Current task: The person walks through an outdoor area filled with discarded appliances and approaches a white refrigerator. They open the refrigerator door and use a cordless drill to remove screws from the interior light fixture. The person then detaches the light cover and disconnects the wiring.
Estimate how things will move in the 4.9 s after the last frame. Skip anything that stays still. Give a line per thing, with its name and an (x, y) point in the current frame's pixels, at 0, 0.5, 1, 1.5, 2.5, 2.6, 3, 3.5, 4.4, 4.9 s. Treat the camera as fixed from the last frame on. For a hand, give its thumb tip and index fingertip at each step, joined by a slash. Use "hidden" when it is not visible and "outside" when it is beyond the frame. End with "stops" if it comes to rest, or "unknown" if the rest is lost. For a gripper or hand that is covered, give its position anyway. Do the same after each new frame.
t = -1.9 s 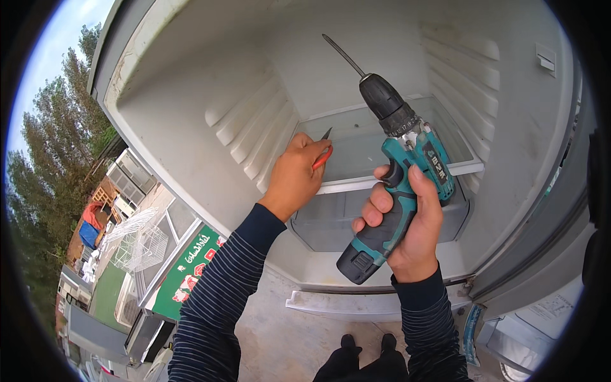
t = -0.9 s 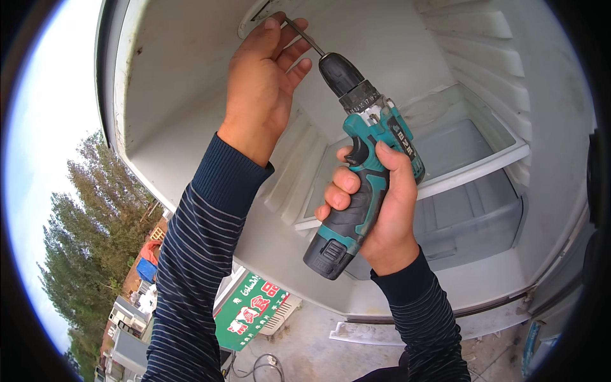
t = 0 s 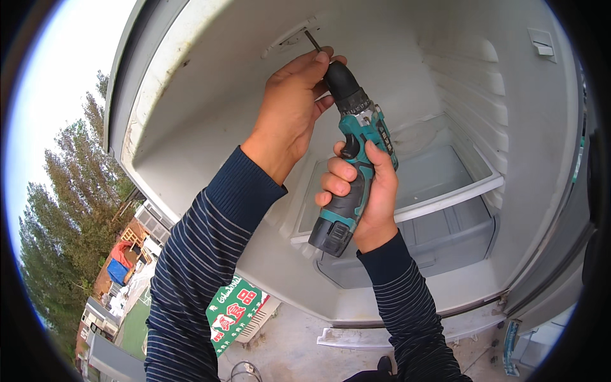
teal cordless drill: (361, 143) (360, 143) (364, 139) (365, 144) (370, 151) (370, 150) (380, 156) (420, 162) (408, 164) (393, 176)
left hand: (323, 55)/(331, 51) (309, 45)/(320, 43) (313, 42)/(322, 40) (312, 44)/(324, 44) (292, 45)/(301, 44) (291, 45)/(302, 43) (294, 45)/(311, 39) (313, 49)/(319, 40) (285, 39)/(298, 42) (308, 34)/(317, 36)
right hand: (375, 144)/(344, 147) (369, 150)/(354, 152) (373, 151)/(360, 155) (371, 155)/(359, 160) (376, 158)/(360, 162) (376, 159)/(360, 163) (387, 167)/(368, 171) (417, 165)/(397, 165) (418, 188)/(430, 165) (416, 197)/(421, 171)

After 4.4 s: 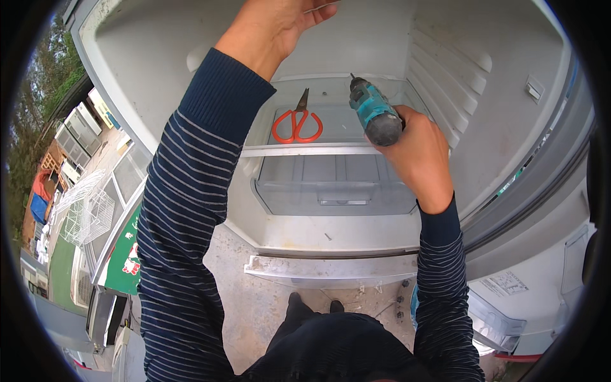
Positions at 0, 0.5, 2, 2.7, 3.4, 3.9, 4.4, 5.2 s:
teal cordless drill: (374, 111) (353, 117) (384, 91) (354, 74) (341, 70) (343, 65) (333, 64) (333, 60)
right hand: (378, 134)/(393, 119) (370, 142)/(380, 120) (376, 99)/(348, 82) (348, 84)/(315, 67) (334, 75)/(303, 61) (337, 65)/(315, 51) (321, 55)/(312, 70) (320, 63)/(320, 79)

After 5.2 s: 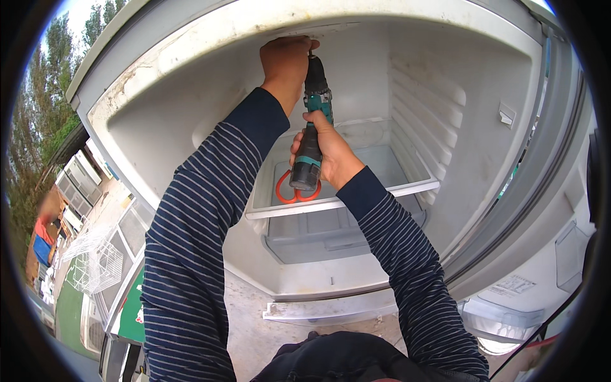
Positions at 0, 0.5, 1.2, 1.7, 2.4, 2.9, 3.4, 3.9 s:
teal cordless drill: (315, 110) (314, 114) (318, 117) (321, 115) (330, 117) (367, 132) (365, 134) (367, 141)
round white light fixture with wiring: (315, 30) (315, 30) hidden hidden (311, 28) (313, 30) (313, 43) (316, 47)
left hand: (308, 39)/(313, 37) (292, 35)/(291, 34) (286, 30)/(297, 23) (271, 30)/(286, 25) (281, 38)/(290, 37) (278, 26)/(295, 20) (303, 54)/(306, 38) (314, 67)/(302, 37)
right hand: (304, 115)/(306, 130) (305, 114)/(304, 130) (310, 116)/(310, 133) (310, 117)/(309, 133) (321, 117)/(323, 132) (358, 133)/(360, 140) (367, 141)/(369, 145) (374, 147)/(394, 153)

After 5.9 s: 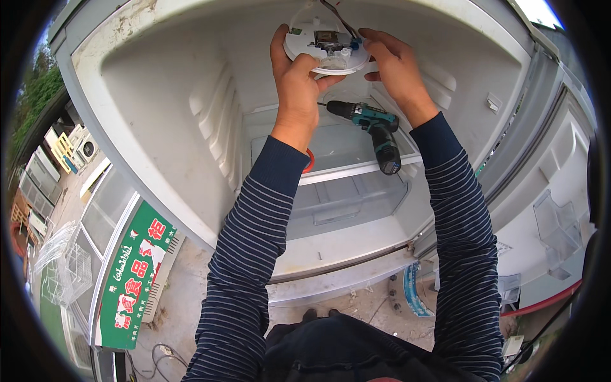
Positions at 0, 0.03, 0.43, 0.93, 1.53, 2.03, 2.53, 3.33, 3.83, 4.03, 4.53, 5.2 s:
round white light fixture with wiring: (327, 48) (325, 46) (322, 46) (325, 62) (323, 66) (334, 68) (340, 69) (340, 71) (344, 75) (342, 71) (344, 72) (326, 63)
left hand: (314, 59)/(292, 27) (312, 57)/(291, 25) (311, 47)/(287, 25) (310, 61)/(285, 34) (297, 52)/(288, 28) (300, 38)/(309, 23) (323, 35)/(317, 31) (327, 28)/(324, 43) (325, 32)/(322, 35) (317, 35)/(322, 40) (312, 38)/(325, 38) (305, 5)/(310, 6)
right hand: (367, 40)/(361, 29) (367, 34)/(359, 25) outside (341, 1)/(325, 8) (346, 12)/(339, 14) (334, 15)/(328, 27) (329, 9)/(338, 30) (322, 12)/(329, 34) (321, 7)/(324, 29) (327, 10)/(329, 33) (331, 20)/(329, 38) (328, 166)/(332, 165)

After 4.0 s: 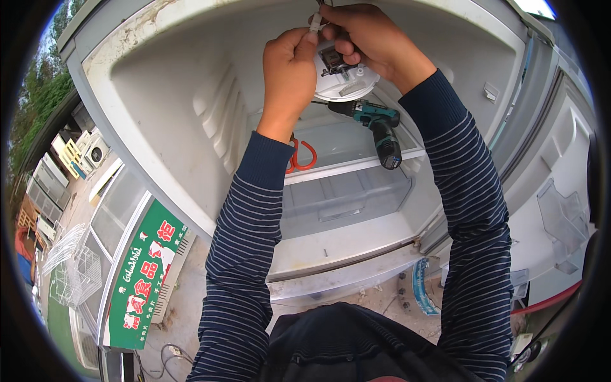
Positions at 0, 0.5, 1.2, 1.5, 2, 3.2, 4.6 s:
red-handled scissors: (300, 151) (300, 151) (300, 151) (300, 151) (292, 150) (443, 136) (444, 169)
round white light fixture with wiring: (341, 68) (343, 69) (326, 62) (329, 64) (326, 63) (337, 65) (331, 58)
left hand: (315, 34)/(321, 39) (310, 37)/(323, 37) (302, 6)/(307, 7) (325, 4)/(320, 12) (313, 5)/(314, 15) (326, 9)/(326, 15) outside
right hand: (323, 10)/(326, 32) (328, 19)/(326, 36) (330, 161)/(335, 160) (323, 152)/(327, 148) (296, 155)/(300, 147) (416, 159)/(422, 124) (417, 181)/(426, 188)

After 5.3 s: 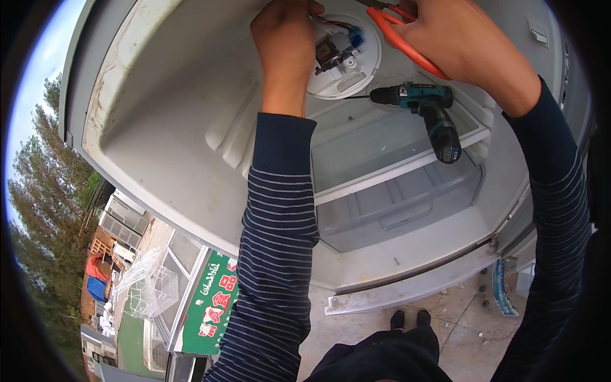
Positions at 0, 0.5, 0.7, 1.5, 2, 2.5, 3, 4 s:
red-handled scissors: (391, 24) (387, 7) (380, 6) (430, 67) (453, 95) (444, 334) outside hidden
round white light fixture with wiring: (341, 55) (347, 51) (339, 56) (356, 55) (346, 94) (319, 332) outside hidden
left hand: outside outside outside outside (312, 11)/(321, 13) (263, 274)/(282, 265) outside unknown
right hand: (385, 16)/(424, 30) outside/(396, 0) outside/(389, 5) (425, 73)/(451, 73) (439, 113)/(468, 131) (433, 341)/(449, 338) outside unknown

